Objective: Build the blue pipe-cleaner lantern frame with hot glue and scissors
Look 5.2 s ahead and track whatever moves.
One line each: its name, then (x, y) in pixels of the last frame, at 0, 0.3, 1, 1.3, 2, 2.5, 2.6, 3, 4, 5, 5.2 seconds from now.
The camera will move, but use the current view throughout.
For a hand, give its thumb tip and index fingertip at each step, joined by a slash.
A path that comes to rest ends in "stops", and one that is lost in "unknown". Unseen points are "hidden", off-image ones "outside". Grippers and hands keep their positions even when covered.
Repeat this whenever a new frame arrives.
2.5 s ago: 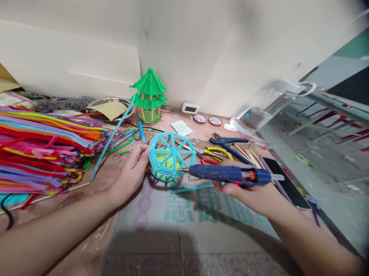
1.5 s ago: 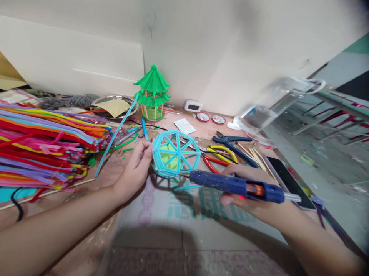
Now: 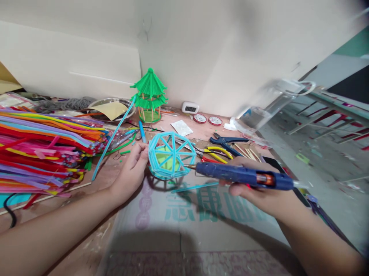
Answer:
dark blue hot glue gun: (244, 176) (237, 174) (236, 172) (235, 172) (236, 177) (237, 182) (237, 182) (237, 180) (249, 130) (202, 122) (202, 122)
right hand: (222, 192)/(223, 183) (225, 186)/(228, 182) (225, 185)/(228, 182) (222, 185)/(226, 179) (219, 190)/(229, 185) (217, 195)/(227, 186) (217, 195)/(228, 186) (217, 193)/(229, 185) (234, 136)/(225, 142) (219, 118)/(227, 111) (233, 114)/(228, 111)

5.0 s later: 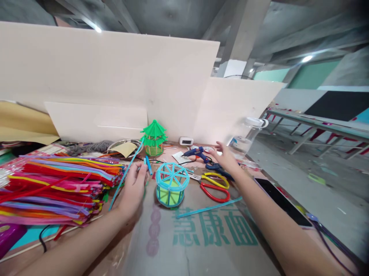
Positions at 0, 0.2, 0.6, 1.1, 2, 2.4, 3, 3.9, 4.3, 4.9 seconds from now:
left hand: (147, 164)/(146, 171) (171, 176)/(167, 183) (184, 174)/(180, 179) (173, 174)/(173, 176) (164, 183)/(165, 184) (170, 178)/(171, 176) (176, 182)/(174, 185) (169, 181)/(168, 166) (168, 188)/(173, 174) (176, 184)/(176, 178)
right hand: (208, 149)/(214, 142) (211, 147)/(209, 145) (189, 174)/(185, 174) (184, 178)/(184, 182) (180, 184)/(180, 187) (189, 175)/(186, 170) (183, 185)/(182, 188) (187, 180)/(182, 181) (181, 188)/(175, 190) (189, 176)/(185, 176)

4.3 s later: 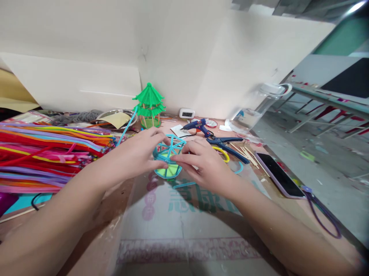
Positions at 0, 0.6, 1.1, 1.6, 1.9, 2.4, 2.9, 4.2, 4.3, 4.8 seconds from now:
left hand: (165, 160)/(170, 146) (173, 157)/(173, 150) (175, 156)/(178, 158) (177, 159)/(179, 162) (173, 157)/(175, 157) (169, 164)/(171, 134) (158, 149)/(166, 129) (159, 151)/(176, 132) (161, 151)/(177, 132) (163, 148)/(173, 130)
right hand: (179, 161)/(172, 162) (188, 148)/(184, 148) (183, 156)/(180, 158) (184, 156)/(181, 160) (184, 156)/(181, 159) (196, 145)/(191, 138) (184, 164)/(183, 166) (180, 166)/(184, 170) (183, 159)/(185, 165) (247, 116)/(246, 130)

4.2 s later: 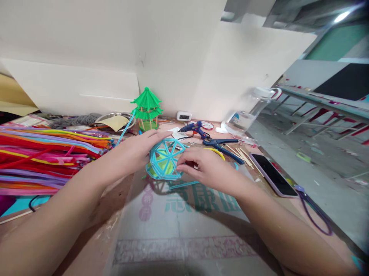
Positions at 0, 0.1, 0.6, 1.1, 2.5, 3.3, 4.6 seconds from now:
long light blue pipe cleaner with hooked end: (195, 182) (195, 182) (195, 182) (195, 182) (230, 170) (174, 160) (174, 162)
left hand: (156, 153)/(173, 134) (157, 152)/(173, 134) (159, 150)/(170, 132) (146, 148)/(153, 135) (152, 140)/(154, 141) (161, 158)/(162, 161) (156, 161)/(157, 158)
right hand: (176, 167)/(180, 171) (178, 159)/(181, 166) (234, 119)/(235, 131) (255, 120)/(249, 127) (181, 162)/(179, 165) (177, 161)/(172, 163) (183, 159)/(174, 161)

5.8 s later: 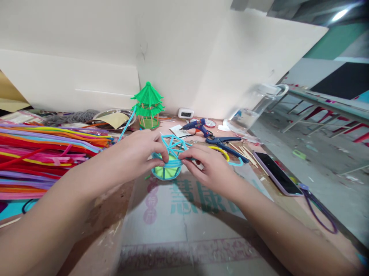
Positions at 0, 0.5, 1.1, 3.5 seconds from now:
long light blue pipe cleaner with hooked end: (231, 163) (233, 163) (237, 159) (224, 135)
left hand: (161, 158)/(165, 163) (161, 160)/(165, 164) (181, 153)/(191, 149) (172, 109)/(162, 123)
right hand: (184, 160)/(180, 161) (184, 159)/(183, 163) (190, 151)/(188, 154) (208, 157)/(200, 144)

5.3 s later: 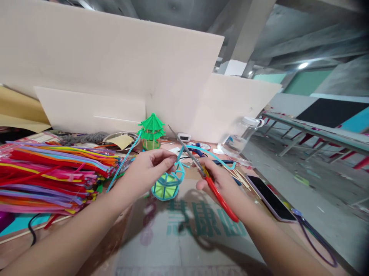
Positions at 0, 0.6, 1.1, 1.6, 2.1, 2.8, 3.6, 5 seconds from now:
dark blue hot glue gun: (195, 150) (195, 150) (195, 150) (195, 150) (195, 150) (195, 150) (192, 148) (201, 175)
scissors with red and yellow handles: (205, 175) (201, 168) (199, 178) (198, 175) stops
long light blue pipe cleaner with hooked end: (210, 154) (191, 170) (191, 170) (191, 170) (191, 170) (191, 170) (191, 170) hidden
left hand: (180, 158)/(178, 162) (169, 154)/(169, 156) (167, 157)/(162, 162) (170, 167)/(167, 172) (172, 171)/(168, 176) (176, 174)/(175, 175) (155, 163)/(156, 165) (160, 181)/(160, 179)
right hand: (188, 179)/(191, 166) (195, 172)/(196, 160) (200, 181)/(195, 173) (193, 165)/(189, 166) (179, 170)/(179, 171) (182, 173)/(183, 176) (195, 156)/(198, 151) (198, 185)/(197, 183)

